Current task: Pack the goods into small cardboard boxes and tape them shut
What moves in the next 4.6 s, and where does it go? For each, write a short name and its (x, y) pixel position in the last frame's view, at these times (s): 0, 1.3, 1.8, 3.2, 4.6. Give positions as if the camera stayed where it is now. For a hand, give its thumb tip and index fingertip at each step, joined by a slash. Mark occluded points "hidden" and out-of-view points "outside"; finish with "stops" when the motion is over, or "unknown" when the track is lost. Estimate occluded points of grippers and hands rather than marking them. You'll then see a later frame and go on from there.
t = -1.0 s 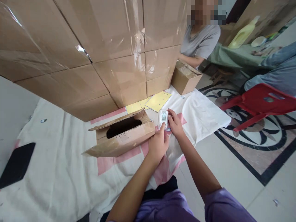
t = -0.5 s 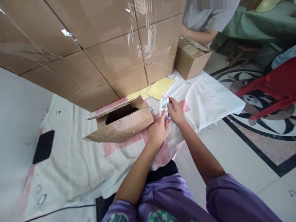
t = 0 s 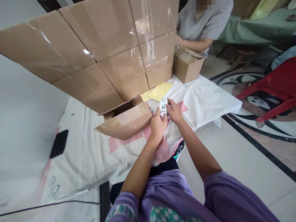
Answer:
right hand: (167, 104)/(166, 99) (166, 104)/(166, 99) (166, 104)/(166, 99) (142, 131)/(139, 133) (101, 126)/(102, 125)

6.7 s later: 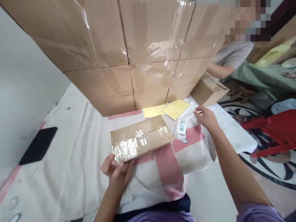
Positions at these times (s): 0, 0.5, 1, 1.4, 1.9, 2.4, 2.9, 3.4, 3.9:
small cardboard box with dark contents: (141, 139) (136, 136) (134, 136) (130, 136) (129, 136) (129, 140) (125, 139) (125, 136) (125, 136)
small blue-edged label sticker: hidden (202, 108) (175, 131) (167, 134) (160, 141) (154, 149) hidden hidden hidden
left hand: (129, 158)/(122, 162) (126, 154)/(119, 151) (124, 153)/(114, 151) (121, 152)/(107, 148) (123, 152)/(106, 149) (130, 155)/(108, 146) (143, 156)/(136, 161) (141, 157)/(130, 157) (139, 158)/(122, 154)
right hand: (194, 111)/(195, 111) (200, 109)/(201, 111) (177, 128)/(176, 131) (168, 131)/(167, 135) (165, 130)/(164, 135) (153, 146)/(154, 130) (145, 151)/(146, 140) (142, 155)/(145, 135) (149, 151)/(151, 151)

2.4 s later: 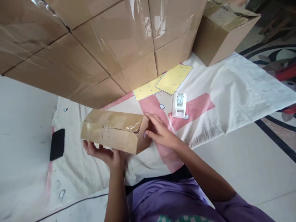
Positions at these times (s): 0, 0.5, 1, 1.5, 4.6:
small cardboard box with dark contents: (116, 131) (109, 133) (107, 129) (99, 130) (109, 128)
left hand: (122, 144)/(94, 142) (135, 143)/(120, 153) (134, 144)/(115, 150) (132, 145)/(104, 148) (127, 141)/(115, 136)
right hand: (144, 131)/(142, 114) (137, 138)/(136, 126) (134, 142)/(134, 122) (143, 136)/(146, 136) (137, 137)/(133, 123)

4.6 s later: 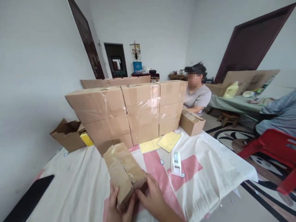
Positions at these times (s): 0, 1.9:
small cardboard box with dark contents: (125, 173) (173, 129)
left hand: (130, 196)/(120, 188) (98, 145)/(98, 152)
right hand: (141, 192)/(140, 174) (159, 147)/(166, 156)

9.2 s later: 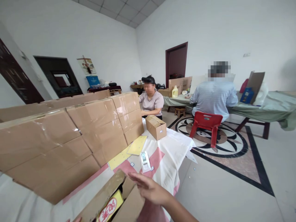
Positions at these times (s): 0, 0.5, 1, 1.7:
small cardboard box with yellow packet: (113, 202) (113, 195) (100, 218) (88, 189)
right hand: (135, 195)/(129, 175) (126, 185)/(130, 185) (126, 183)/(123, 175) (144, 154)/(145, 152)

